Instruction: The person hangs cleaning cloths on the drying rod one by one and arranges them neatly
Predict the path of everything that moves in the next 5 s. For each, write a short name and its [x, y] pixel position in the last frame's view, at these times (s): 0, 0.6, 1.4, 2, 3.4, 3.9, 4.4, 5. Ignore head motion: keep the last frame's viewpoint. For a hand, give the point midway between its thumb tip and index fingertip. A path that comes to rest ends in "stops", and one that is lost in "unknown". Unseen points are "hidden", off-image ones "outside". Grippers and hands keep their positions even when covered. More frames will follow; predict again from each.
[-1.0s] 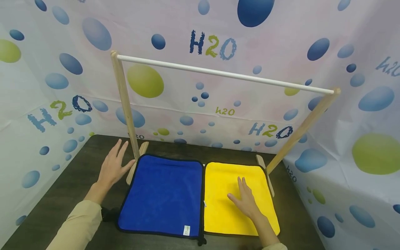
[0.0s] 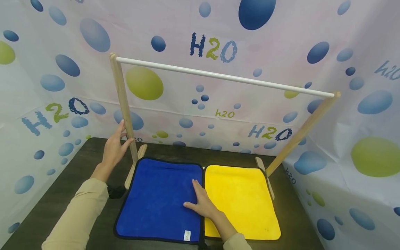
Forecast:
blue cleaning cloth: [164, 199] [164, 199] [161, 197] [162, 199] [186, 175] [196, 162] [203, 142] [206, 115]
right hand: [188, 192] [183, 196] [182, 194] [181, 192] [198, 162] [211, 147] [219, 120] [230, 87]

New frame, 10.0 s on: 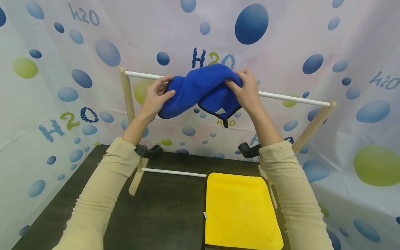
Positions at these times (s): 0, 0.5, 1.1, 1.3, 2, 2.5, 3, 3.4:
blue cleaning cloth: [201, 87] [201, 88] [203, 88] [204, 88] [204, 91] [205, 94] [196, 91] [185, 84]
left hand: [174, 84] [177, 85] [177, 86] [174, 83] [169, 79] [164, 76] [145, 64] [137, 53]
right hand: [227, 76] [228, 76] [232, 74] [237, 76] [248, 88] [248, 86] [245, 78] [232, 72]

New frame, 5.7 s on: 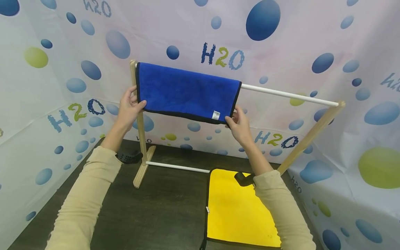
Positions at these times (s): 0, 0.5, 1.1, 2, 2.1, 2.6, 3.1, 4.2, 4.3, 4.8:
left hand: [143, 93] [139, 95] [140, 97] [140, 117] [139, 119] [139, 124] [136, 126] [138, 120] stops
right hand: [227, 110] [225, 115] [230, 114] [232, 130] [233, 131] [237, 143] [246, 160] [271, 196] [271, 197] [268, 202]

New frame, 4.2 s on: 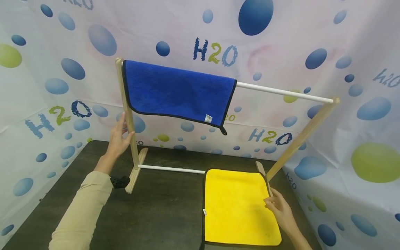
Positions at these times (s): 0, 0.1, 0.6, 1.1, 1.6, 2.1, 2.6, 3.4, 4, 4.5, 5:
yellow cleaning cloth: [239, 206] [239, 206] [239, 206] [239, 206] [239, 206] [239, 206] [235, 205] [234, 204] [244, 199] [250, 193] [257, 184]
right hand: [267, 194] [267, 195] [265, 200] [263, 204] [261, 207] [257, 210] [255, 209] [251, 196] [256, 184] [268, 176] [278, 168]

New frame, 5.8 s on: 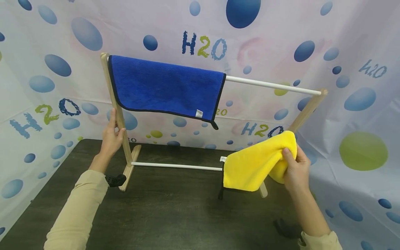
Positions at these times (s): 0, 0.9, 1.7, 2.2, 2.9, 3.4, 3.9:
yellow cleaning cloth: [259, 162] [277, 135] [294, 95] [291, 84] [283, 59] [278, 86] [283, 96]
right hand: [286, 143] [313, 108] [344, 57] [341, 41] [330, 2] [307, 49] [313, 68]

